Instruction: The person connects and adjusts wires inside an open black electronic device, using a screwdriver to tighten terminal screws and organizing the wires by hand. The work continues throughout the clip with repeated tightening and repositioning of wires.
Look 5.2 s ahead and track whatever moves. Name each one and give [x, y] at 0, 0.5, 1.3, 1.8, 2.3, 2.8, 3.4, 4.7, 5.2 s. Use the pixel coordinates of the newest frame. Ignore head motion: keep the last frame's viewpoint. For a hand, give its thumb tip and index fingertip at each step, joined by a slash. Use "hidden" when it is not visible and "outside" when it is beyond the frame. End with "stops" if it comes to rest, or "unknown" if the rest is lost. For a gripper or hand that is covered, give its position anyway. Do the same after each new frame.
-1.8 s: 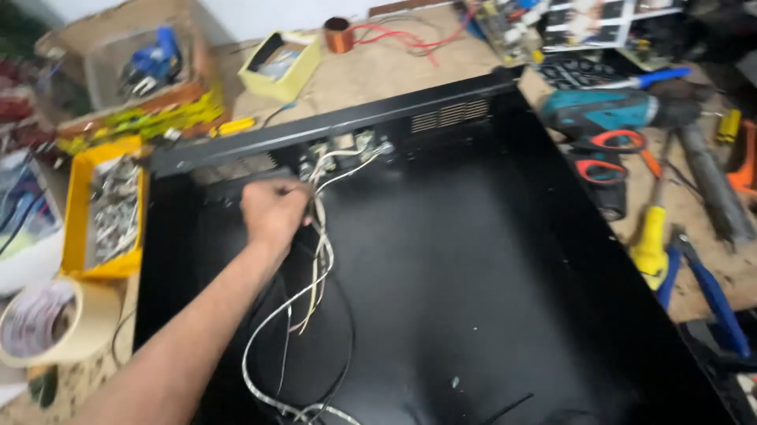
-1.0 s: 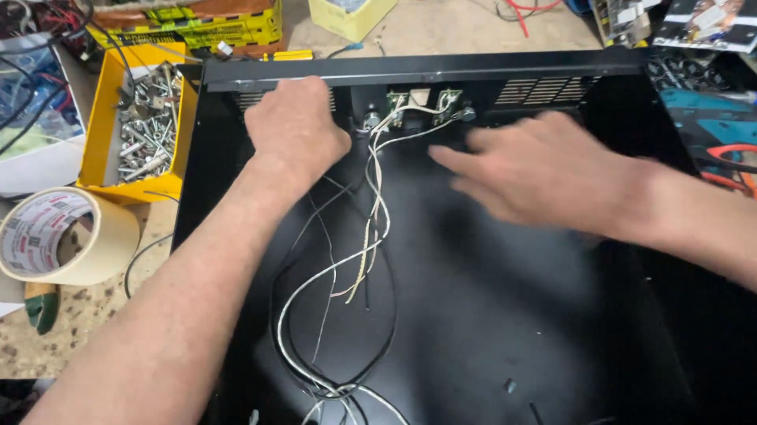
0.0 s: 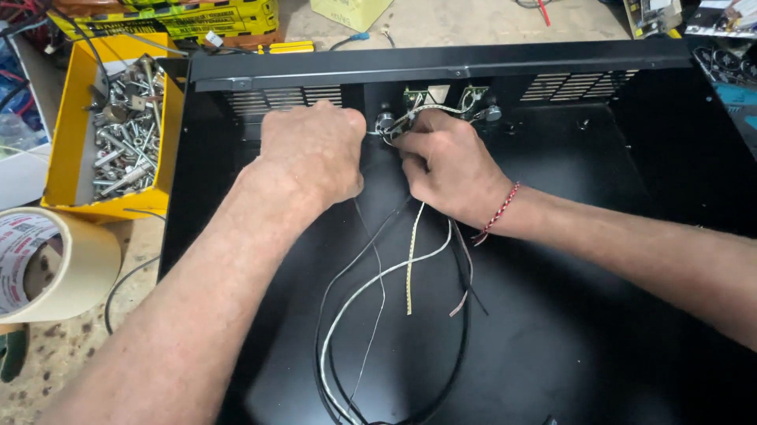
large yellow-handled screwdriver: outside outside outside outside outside outside outside outside [574, 282]
bunch of short yellow and pink wires: [432, 230] [436, 239] [437, 237] [441, 241] [425, 215] stops
long black cable: [337, 407] [334, 402] [336, 404] [341, 420] [394, 332] [422, 284] [424, 274] [343, 405] [366, 416]
left hand: [337, 151]/[343, 152] [334, 166]/[344, 161] [333, 171]/[341, 164] [331, 172]/[338, 164] [384, 182]/[368, 183] [318, 188]/[328, 181] [309, 190]/[307, 191] [346, 180]/[344, 183] [319, 157]/[322, 157]
right hand: [408, 151]/[394, 154] [402, 164]/[390, 157] [411, 172]/[388, 151] [404, 164]/[393, 150] [740, 159]/[713, 119] outside outside outside [540, 276]/[497, 227]

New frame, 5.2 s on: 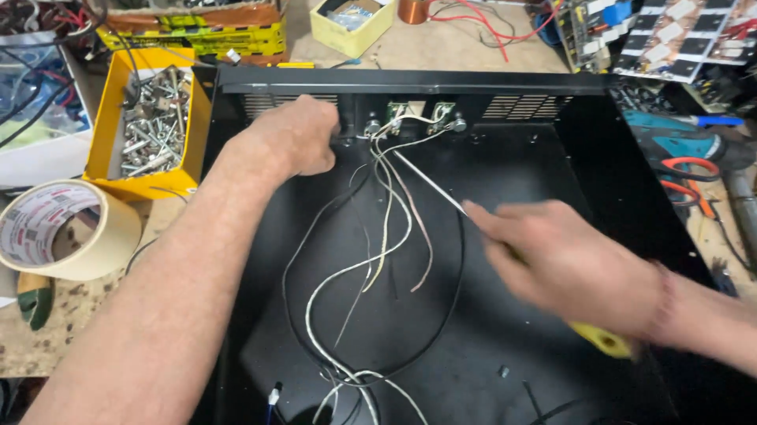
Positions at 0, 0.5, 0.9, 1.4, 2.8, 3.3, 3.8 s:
large yellow-handled screwdriver: [516, 250] [468, 218] [461, 216] [457, 218] [717, 198] stops
long black cable: [349, 375] [353, 386] [352, 386] [349, 384] hidden hidden [340, 250]
right hand: [490, 246]/[458, 209] [454, 211]/[428, 180] [446, 209]/[446, 214] [439, 209]/[468, 228] outside outside outside

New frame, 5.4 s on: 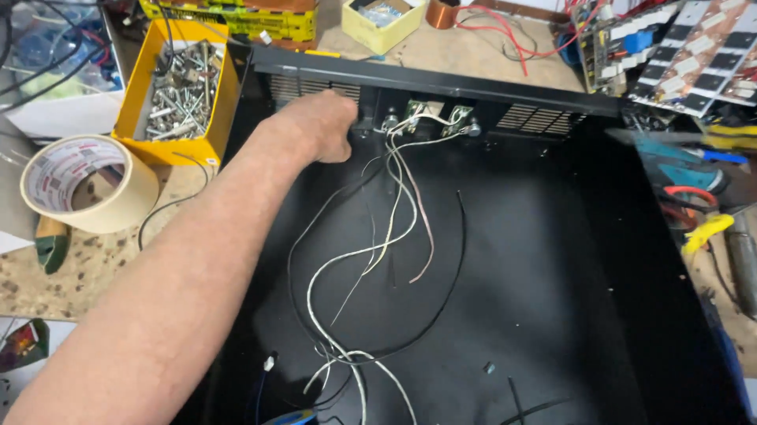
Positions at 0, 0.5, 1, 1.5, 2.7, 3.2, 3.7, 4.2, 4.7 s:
small yellow and black screwdriver: hidden [421, 168] [426, 169] [410, 160] hidden hidden hidden hidden [503, 145]
long black cable: [349, 358] [334, 363] [314, 350] [308, 344] [311, 343] [312, 346] [315, 350] [315, 349] [300, 321]
right hand: [641, 183]/[685, 169] [436, 182]/[431, 160] [422, 164]/[413, 145] [416, 169]/[405, 144] [418, 170]/[407, 139] [423, 169]/[401, 142] [424, 154]/[397, 140] [459, 133]/[466, 129] [505, 159]/[499, 144]

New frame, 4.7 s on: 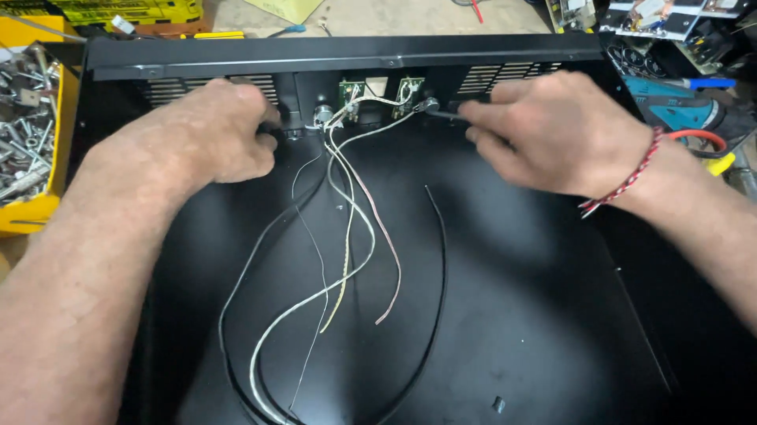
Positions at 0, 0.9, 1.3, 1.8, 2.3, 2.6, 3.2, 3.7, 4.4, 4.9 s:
small yellow and black screwdriver: [471, 119] [454, 130] [443, 140] [446, 152] [445, 151] [440, 154] [449, 158] [446, 152] [369, 162] [359, 166]
long black cable: [248, 407] [247, 410] [250, 417] [248, 420] [247, 420] [247, 419] [245, 416] [244, 423] outside outside
left hand: [254, 143]/[261, 159] [256, 144]/[266, 159] [254, 147]/[259, 160] [260, 149]/[252, 162] [256, 149]/[268, 155] [255, 149]/[265, 158] [257, 145]/[261, 162] [269, 147]/[262, 140] [233, 154]/[247, 158] [241, 154]/[249, 155]
right hand: [476, 133]/[464, 114] [454, 134]/[478, 149] [446, 157]/[449, 146] [445, 161]/[439, 153] [437, 152]/[456, 171] [429, 157]/[446, 170] [449, 162]/[463, 176] [448, 156]/[442, 150] [367, 164]/[372, 158] [352, 164]/[358, 163]

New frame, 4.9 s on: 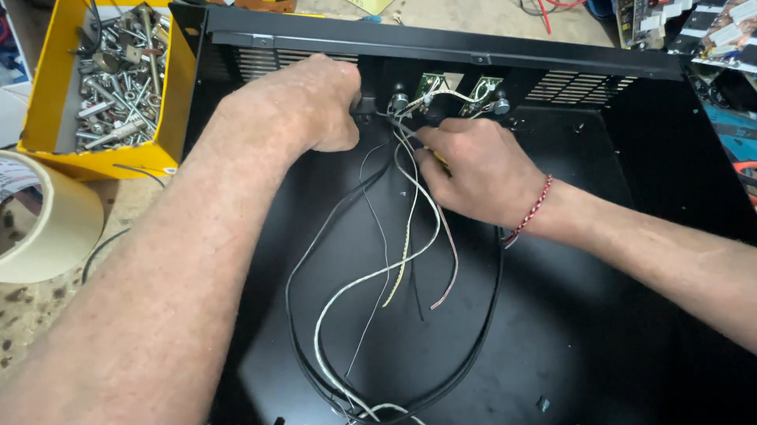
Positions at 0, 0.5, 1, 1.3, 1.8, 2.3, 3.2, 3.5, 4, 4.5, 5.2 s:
small yellow and black screwdriver: [435, 155] outside outside outside outside stops
long white cable: [375, 273] [375, 273] [375, 273] [375, 273] [375, 273] [375, 273] [321, 268] [299, 263] [289, 265] [307, 275] [305, 268]
bunch of short yellow and pink wires: [428, 218] [428, 218] [428, 218] [428, 218] [428, 218] [428, 218] [454, 231] [405, 222] [550, 289] stops
long black cable: [355, 413] [379, 423] outside stops
left hand: [325, 130]/[329, 133] [372, 140]/[357, 135] [347, 155]/[338, 148] [420, 384]/[345, 392] outside outside [396, 170]/[377, 156] [372, 157]/[363, 150] [347, 145]/[349, 143] [373, 197]/[379, 183] [356, 165]/[362, 152]
right hand: [423, 153]/[427, 153] [710, 77]/[719, 39] outside [741, 182]/[747, 182] outside [575, 262]/[579, 252] [390, 333]/[381, 245] [392, 360]/[374, 306] [467, 174]/[447, 156] [444, 163]/[423, 150] [457, 170]/[426, 159]

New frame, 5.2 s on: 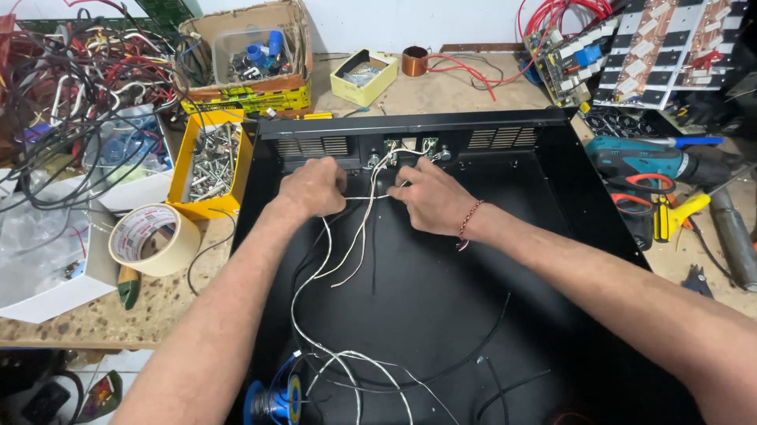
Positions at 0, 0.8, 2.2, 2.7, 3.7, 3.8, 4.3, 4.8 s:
long white cable: [313, 275] [317, 281] [321, 273] [306, 273] [323, 282] [322, 282] [329, 299] [333, 300]
bunch of short yellow and pink wires: [363, 224] [363, 224] [379, 213] [383, 214] [390, 215] [390, 214] [375, 224] [375, 228]
long black cable: [378, 390] [378, 390] [374, 388] [347, 358] [358, 342] [357, 341] [366, 338] [368, 332]
left hand: [340, 199]/[346, 191] [325, 224]/[339, 223] [340, 199]/[337, 197] [323, 199]/[326, 206] [316, 189]/[319, 183] [314, 191]/[318, 185] [306, 181]/[309, 176] [311, 181]/[317, 174]
right hand: [411, 199]/[392, 194] [371, 193]/[384, 173] [391, 276]/[391, 268] [395, 282]/[387, 266] [395, 284]/[383, 268] [395, 285]/[381, 268] [394, 286]/[389, 276] [396, 283]/[386, 269]

